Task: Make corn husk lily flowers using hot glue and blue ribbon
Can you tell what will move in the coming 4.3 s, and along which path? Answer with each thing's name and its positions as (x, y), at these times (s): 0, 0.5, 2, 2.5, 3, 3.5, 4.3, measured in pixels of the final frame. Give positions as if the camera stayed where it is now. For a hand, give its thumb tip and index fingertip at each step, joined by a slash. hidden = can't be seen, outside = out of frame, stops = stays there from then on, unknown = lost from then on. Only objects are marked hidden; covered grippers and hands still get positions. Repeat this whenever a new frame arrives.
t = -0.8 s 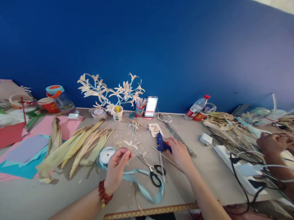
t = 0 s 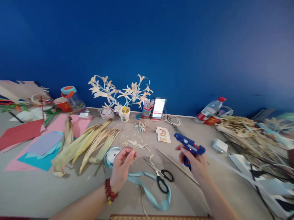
blue hot glue gun: (189, 147) (159, 173) (157, 172) (158, 173) (157, 172) (173, 147) (172, 150)
corn husk petal: (151, 157) (151, 157) (151, 157) (151, 157) (151, 157) (151, 157) (146, 152)
left hand: (133, 152)/(134, 154) (136, 153)/(137, 157) (135, 154)/(137, 159) (135, 153)/(137, 159) (135, 154)/(137, 159) (130, 150)/(132, 153) (131, 151)/(133, 154)
right hand: (182, 149)/(179, 149) (156, 176)/(154, 168) (156, 173)/(158, 172) (156, 173)/(158, 172) (156, 173)/(157, 170) (178, 152)/(176, 147) (151, 155)/(149, 155)

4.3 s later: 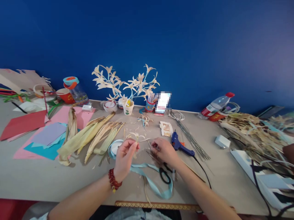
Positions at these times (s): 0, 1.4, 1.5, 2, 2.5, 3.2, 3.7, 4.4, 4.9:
corn husk lily flower: (137, 137) (142, 142) stops
corn husk petal: (150, 145) (141, 144) stops
left hand: (136, 143)/(137, 146) (140, 147)/(141, 153) (140, 147)/(141, 152) (140, 147)/(141, 152) (141, 148)/(142, 153) stops
right hand: (154, 148)/(153, 148) (148, 145)/(145, 146) (148, 144)/(145, 145) (147, 144)/(145, 145) (147, 144)/(145, 145) (147, 144)/(146, 142) stops

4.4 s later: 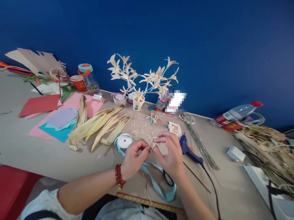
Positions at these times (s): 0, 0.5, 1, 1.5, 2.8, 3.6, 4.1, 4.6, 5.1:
corn husk lily flower: (153, 142) (153, 142) (152, 144) (154, 151) (134, 127) (138, 132) (145, 148) (142, 145) (145, 141)
blue hot glue gun: (186, 147) (186, 147) (186, 147) (186, 147) (186, 147) (186, 147) (187, 148) (197, 147) (213, 162)
left hand: (149, 147)/(149, 152) (149, 147)/(149, 153) (149, 146)/(152, 151) (150, 150)/(153, 155) (135, 133)/(136, 134) (139, 137)/(140, 141) (144, 148)/(145, 154) (144, 149)/(144, 157) (145, 145)/(143, 154)
right hand: (157, 143)/(156, 143) (157, 144)/(157, 143) (183, 154)/(176, 148) (188, 152)/(185, 160) (168, 119)/(164, 122) (180, 130)/(178, 126) (191, 155)/(185, 146) (193, 153)/(192, 148) (194, 160)/(185, 157)

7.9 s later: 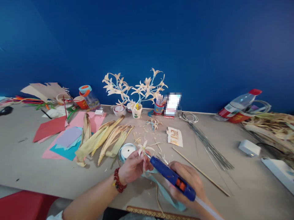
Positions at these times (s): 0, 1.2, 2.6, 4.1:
blue hot glue gun: (172, 177) (184, 153) (175, 160) (175, 160)
corn husk petal: hidden hidden (157, 135) (146, 150)
right hand: (171, 179)/(169, 177) (193, 154)/(187, 147) (158, 133)/(160, 133) (151, 150)/(148, 153)

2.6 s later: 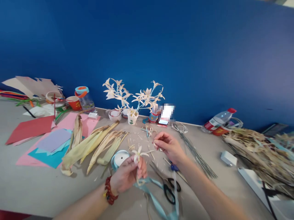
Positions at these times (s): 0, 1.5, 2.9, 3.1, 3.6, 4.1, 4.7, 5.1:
corn husk petal: (154, 143) (144, 158) (143, 158) (146, 159) stops
right hand: (155, 141)/(157, 141) (148, 158)/(147, 161) (147, 159)/(145, 159) (148, 159)/(147, 157) (148, 158)/(145, 159) (148, 159)/(145, 158) stops

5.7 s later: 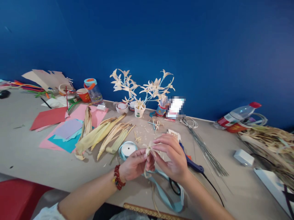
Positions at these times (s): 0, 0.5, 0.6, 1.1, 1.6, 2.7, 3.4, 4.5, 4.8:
corn husk lily flower: (149, 149) (149, 149) (149, 149) (149, 150) (153, 162) (160, 167) (150, 148) (148, 143) (145, 137)
blue hot glue gun: (188, 160) (188, 160) (188, 160) (188, 160) (188, 160) (188, 160) (187, 156) (186, 147) (187, 147)
left hand: (148, 154)/(148, 164) (149, 155)/(148, 163) (149, 155)/(148, 164) (148, 156)/(148, 164) (150, 164)/(150, 166) (155, 165)/(154, 169) (149, 151)/(147, 156) (149, 149)/(147, 152) (145, 144)/(143, 146)
right hand: (156, 151)/(152, 149) (156, 150)/(152, 149) (156, 151)/(152, 149) (156, 153)/(153, 150) (172, 161)/(168, 156) (172, 160)/(168, 163) (188, 159)/(185, 153) (201, 152)/(194, 146) (199, 158)/(192, 151)

